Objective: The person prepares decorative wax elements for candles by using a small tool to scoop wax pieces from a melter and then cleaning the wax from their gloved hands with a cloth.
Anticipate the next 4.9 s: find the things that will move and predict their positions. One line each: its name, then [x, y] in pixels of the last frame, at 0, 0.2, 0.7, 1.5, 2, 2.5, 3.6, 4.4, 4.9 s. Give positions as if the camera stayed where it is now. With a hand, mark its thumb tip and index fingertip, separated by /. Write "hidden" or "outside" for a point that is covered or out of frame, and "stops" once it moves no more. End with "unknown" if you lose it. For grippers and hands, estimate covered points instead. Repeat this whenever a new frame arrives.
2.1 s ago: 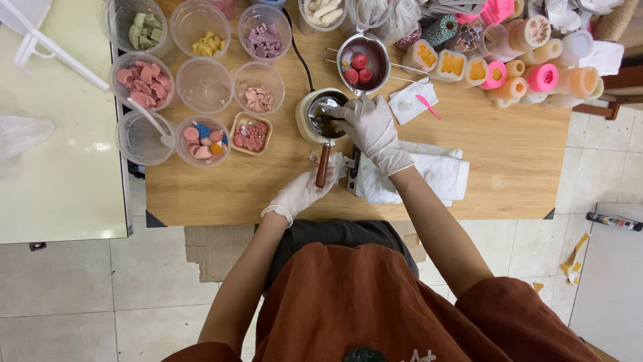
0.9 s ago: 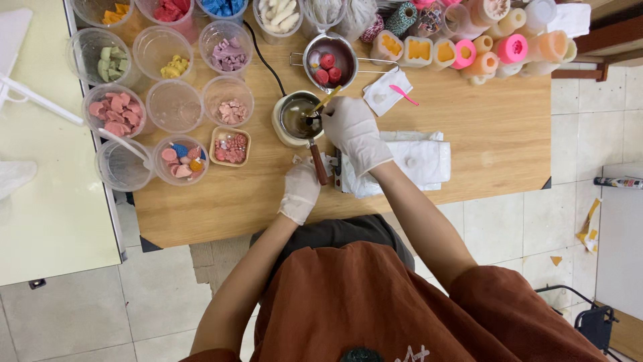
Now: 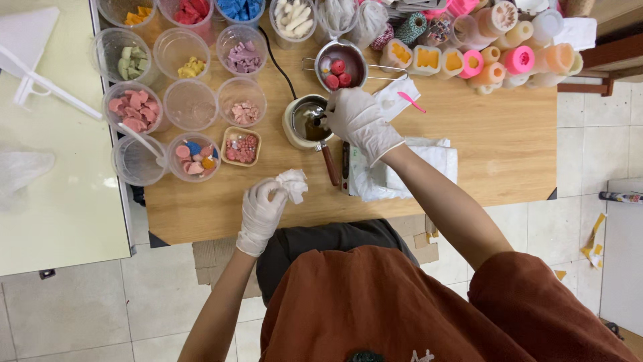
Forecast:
crumpled white tissue: [292, 184] [287, 189] [278, 179] [278, 151] [272, 143] hidden [283, 164] [272, 165] [276, 161]
black tweezers: [321, 117] [323, 116] [323, 119] [326, 116] [328, 111] [329, 113] [328, 120] [335, 116] [339, 125]
left hand: [285, 196]/[285, 193] [279, 202]/[284, 198] [265, 183]/[268, 175] [273, 190]/[266, 187] [284, 165]/[287, 149] [289, 161]/[285, 153] [277, 170]/[276, 165] [270, 167]/[271, 158] [267, 164]/[269, 156]
right hand: [327, 119]/[331, 114] [331, 110]/[332, 112] [335, 113]/[336, 115] [339, 112]/[342, 113] [347, 105]/[349, 107] [346, 102]/[348, 104] [338, 117]/[340, 119] [341, 114]/[343, 114] [336, 131]/[337, 125]

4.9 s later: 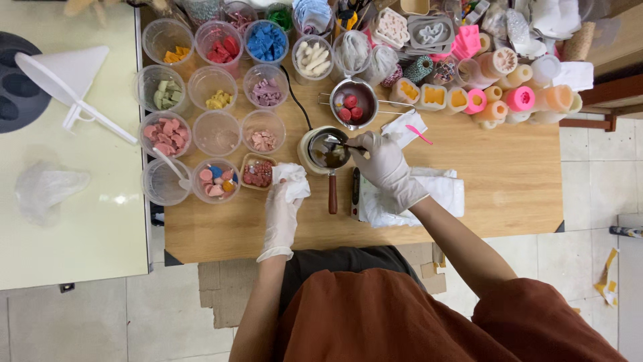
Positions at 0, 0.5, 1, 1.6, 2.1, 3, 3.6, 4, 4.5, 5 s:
crumpled white tissue: [291, 180] [294, 167] [277, 173] [307, 174] [315, 171] [339, 185] [336, 186] [341, 184] [344, 179] [343, 177]
black tweezers: [352, 148] [324, 176] [345, 183] [358, 171] [361, 164] [375, 157] [358, 177] [358, 182] [380, 160] [396, 156]
left hand: [283, 183]/[285, 176] [287, 182]/[296, 171] [280, 176]/[280, 169] [307, 178]/[309, 174] [316, 178]/[315, 173] [327, 188]/[325, 182] [331, 189]/[329, 183] [333, 185]/[331, 182] [340, 186]/[338, 173] [326, 175]/[331, 170]
right hand: [349, 153]/[350, 148] [333, 185]/[338, 181] [349, 193]/[352, 184] [357, 180]/[358, 173] [334, 185]/[347, 165] [349, 189]/[355, 182] [341, 190]/[351, 194] [349, 192]/[363, 193] [352, 183]/[366, 187] [361, 181]/[379, 189]

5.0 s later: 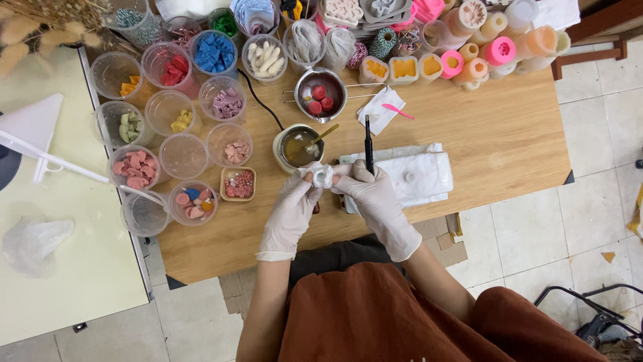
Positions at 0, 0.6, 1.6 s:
crumpled white tissue: [320, 176] [324, 191] [340, 206]
black tweezers: [369, 146] [346, 164] [358, 166]
left hand: [306, 176]/[312, 169] [323, 191]/[320, 185] [330, 205]/[335, 196]
right hand: [337, 178]/[357, 183] [332, 191]/[355, 194] [344, 205]/[343, 195]

